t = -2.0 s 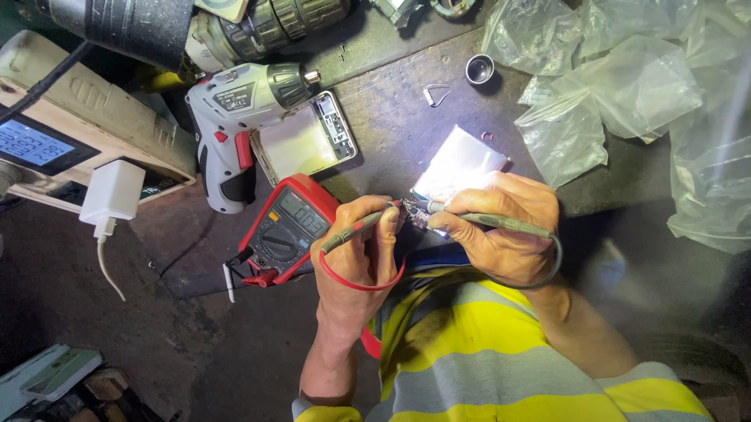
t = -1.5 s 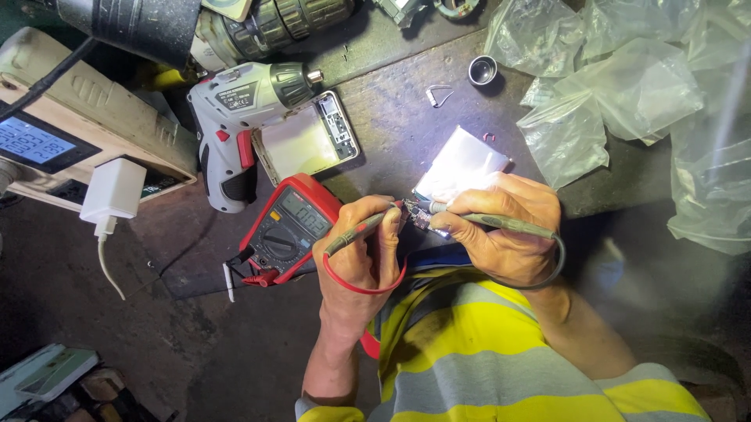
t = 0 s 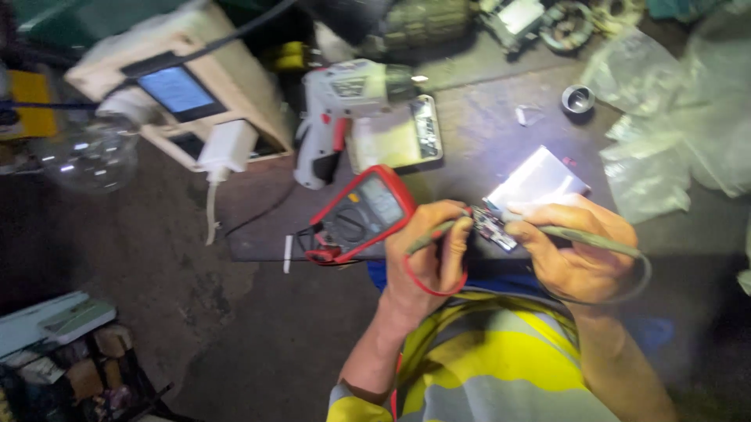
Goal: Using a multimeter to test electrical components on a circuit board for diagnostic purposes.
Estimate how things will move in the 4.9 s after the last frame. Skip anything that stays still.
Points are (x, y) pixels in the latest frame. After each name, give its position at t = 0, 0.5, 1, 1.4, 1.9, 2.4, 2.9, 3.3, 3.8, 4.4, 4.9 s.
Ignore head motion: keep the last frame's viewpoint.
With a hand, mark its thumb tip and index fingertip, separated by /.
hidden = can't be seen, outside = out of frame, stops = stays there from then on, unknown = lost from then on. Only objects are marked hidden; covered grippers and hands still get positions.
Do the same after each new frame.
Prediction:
red multimeter probe: (437, 232) (438, 230) (433, 230) (431, 236) (435, 245) (431, 253) (420, 252) stops
left hand: (462, 222)/(462, 212) (458, 222)/(459, 213) (464, 220)/(466, 217) (458, 225)/(457, 220) (463, 232)/(459, 224) (453, 245)/(454, 229) (444, 242)/(446, 228) (444, 240)/(445, 228) (443, 242)/(443, 228) (442, 242)/(443, 228) (448, 236)/(445, 226)

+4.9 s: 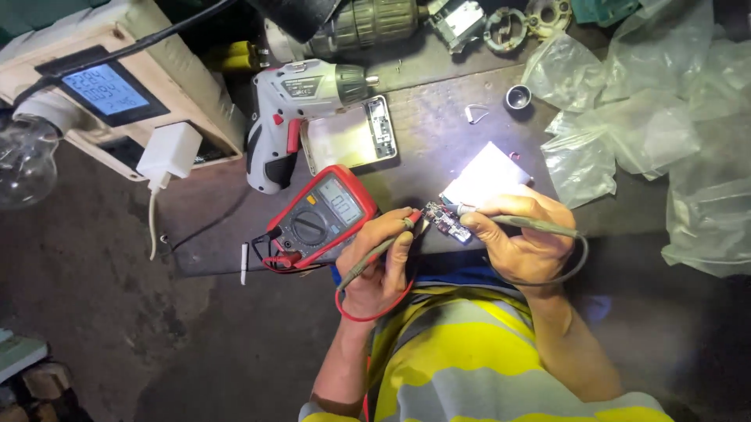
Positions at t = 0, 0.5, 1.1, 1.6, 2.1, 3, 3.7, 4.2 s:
red multimeter probe: (380, 249) (380, 247) (379, 260) (416, 354) (371, 331) (360, 318) (360, 312) (356, 305)
black multimeter probe: (519, 222) (524, 220) (526, 214) (525, 213) (525, 212) (531, 208) (522, 216) (526, 213)
left hand: (407, 232)/(403, 223) (403, 235)/(405, 224) (400, 250)/(403, 236) (431, 377)/(430, 358) (379, 329)/(372, 311) (367, 312)/(358, 302) (367, 305)/(354, 293) (367, 306)/(356, 292)
right hand: (457, 210)/(480, 210) (468, 207)/(486, 205) (477, 202)/(491, 201) (478, 199)/(491, 211) (477, 198)/(490, 208) (486, 200)/(502, 207) (471, 209)/(489, 209) (473, 205)/(489, 203)

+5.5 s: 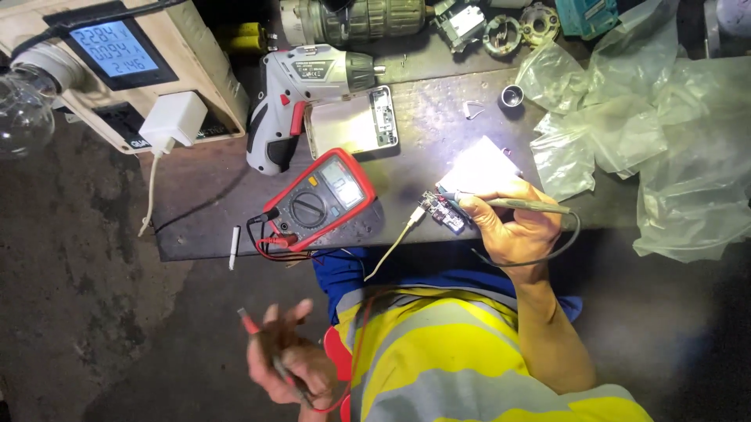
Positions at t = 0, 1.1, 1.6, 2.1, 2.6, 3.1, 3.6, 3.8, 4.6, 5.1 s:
red multimeter probe: (275, 358) (383, 271) (382, 259) (380, 253) (381, 252) (381, 252) (380, 253) (380, 253) (371, 263) (372, 263)
black multimeter probe: (513, 203) (513, 206) (513, 205) (513, 208) (509, 207) (510, 207) (513, 209) (519, 211) (566, 213) (566, 209)
white USB charging cable: (394, 245) (394, 245) (394, 245) (394, 245) (394, 245) (394, 245) (394, 245) (394, 245) (404, 231) (405, 232)
left hand: (297, 362)/(259, 335) (401, 262)/(396, 233) (407, 251)/(397, 225) (406, 242)/(400, 224) (403, 241)/(399, 224) (405, 242)/(398, 224) (405, 240)/(398, 223) (406, 243)/(398, 224) (391, 253)/(392, 230) (393, 253)/(394, 231)
right hand: (465, 195)/(478, 194) (459, 197)/(478, 198) (466, 198)/(483, 200) (460, 198)/(480, 199) (456, 198)/(473, 196) (454, 196)/(470, 194) (456, 200)/(471, 196) (466, 205)/(482, 198) (531, 202)/(543, 204) (536, 201)/(541, 201)

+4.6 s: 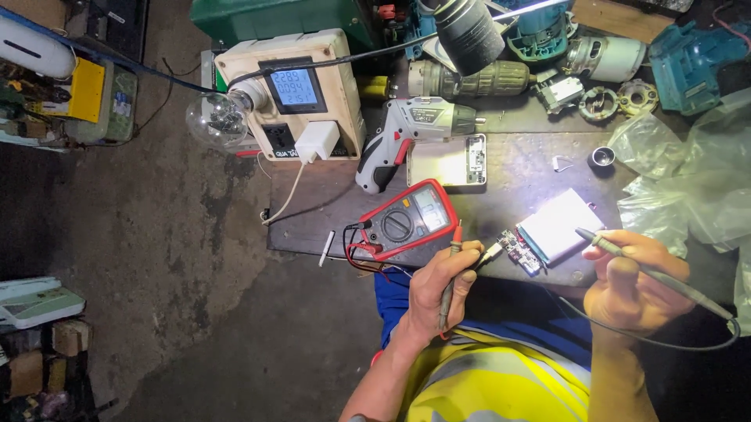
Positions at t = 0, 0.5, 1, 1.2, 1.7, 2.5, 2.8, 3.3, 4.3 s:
black multimeter probe: (652, 273) (654, 270) (655, 271) (655, 270) (633, 277) (594, 270) stops
left hand: (470, 274)/(474, 254) (471, 275)/(475, 255) (473, 274)/(477, 257) (472, 274)/(476, 257) (471, 274)/(459, 243) (469, 274)/(464, 247) stops
right hand: (615, 256)/(628, 260) (620, 257)/(626, 258) (619, 260)/(618, 261) (619, 261)/(608, 267) (587, 260)/(599, 259) (541, 252)/(558, 251) stops

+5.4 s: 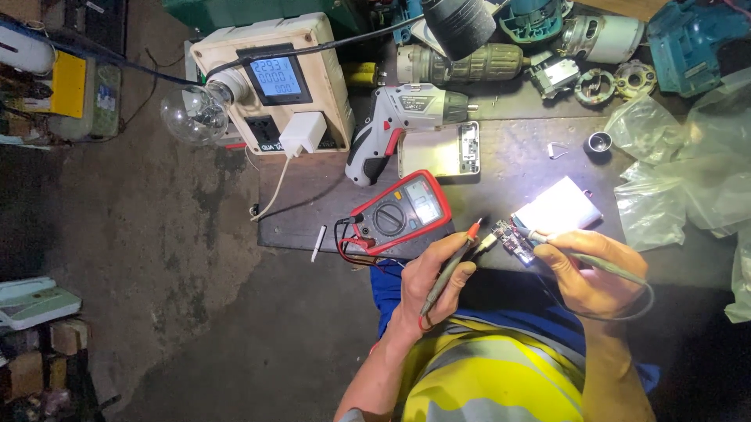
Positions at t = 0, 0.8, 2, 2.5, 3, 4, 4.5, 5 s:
left hand: (470, 270)/(462, 238) (471, 267)/(469, 241) (479, 265)/(477, 244) stops

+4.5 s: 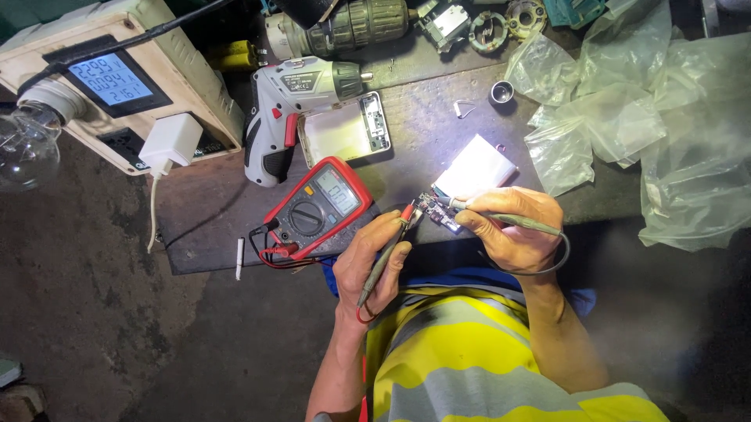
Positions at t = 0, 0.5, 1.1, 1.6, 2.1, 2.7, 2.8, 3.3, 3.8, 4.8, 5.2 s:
red multimeter probe: (384, 254) (384, 254) (383, 253) (386, 251) (390, 243) (391, 232) (392, 232) (393, 228) (394, 224) (396, 219) (389, 224)
black multimeter probe: (507, 218) (507, 218) (509, 219) (529, 213) (524, 214) (522, 214) (523, 214) (523, 213) (523, 214) (519, 234) (506, 235)
left hand: (406, 245)/(398, 224) (407, 245)/(399, 223) (408, 244)/(399, 221) (412, 239)/(404, 218) (418, 232)/(410, 215) (415, 220)/(411, 206) (416, 219)/(412, 206) (419, 213)/(417, 205) (418, 209)/(417, 207) (425, 207)/(420, 192) (412, 214)/(410, 198)
right hand: (456, 210)/(471, 209) (456, 209)/(470, 209) (459, 211)/(473, 209) (486, 210)/(496, 203) (477, 207)/(488, 201) (476, 206)/(486, 203) (476, 206)/(486, 203) (477, 207)/(487, 203) (478, 203)/(488, 203) (465, 227)/(475, 223) (457, 222)/(463, 225)

